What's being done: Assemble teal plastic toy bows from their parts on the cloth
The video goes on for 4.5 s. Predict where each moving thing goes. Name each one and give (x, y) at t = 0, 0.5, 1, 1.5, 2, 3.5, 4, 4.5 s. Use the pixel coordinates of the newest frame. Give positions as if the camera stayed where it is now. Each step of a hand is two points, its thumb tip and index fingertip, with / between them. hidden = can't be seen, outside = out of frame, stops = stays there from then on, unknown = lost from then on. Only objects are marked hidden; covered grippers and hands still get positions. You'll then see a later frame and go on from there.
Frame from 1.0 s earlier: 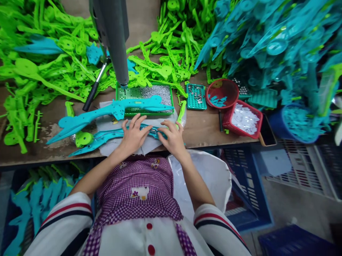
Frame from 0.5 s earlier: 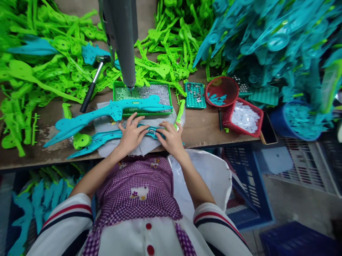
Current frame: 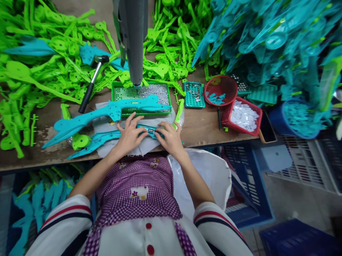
teal toy bow cover half: (114, 110) (114, 110) (115, 110) (117, 111) (128, 129) (130, 133) stops
left hand: (148, 132)/(146, 133) (137, 130)/(140, 128) (87, 122)/(78, 109) (85, 124)/(77, 113) (98, 140)/(94, 128) unknown
right hand: (155, 133)/(153, 131) (164, 116)/(160, 114) (162, 111)/(160, 102) (168, 115)/(166, 108) (177, 134)/(176, 127) (174, 140)/(174, 134) (132, 148)/(126, 138) (134, 145)/(128, 138)

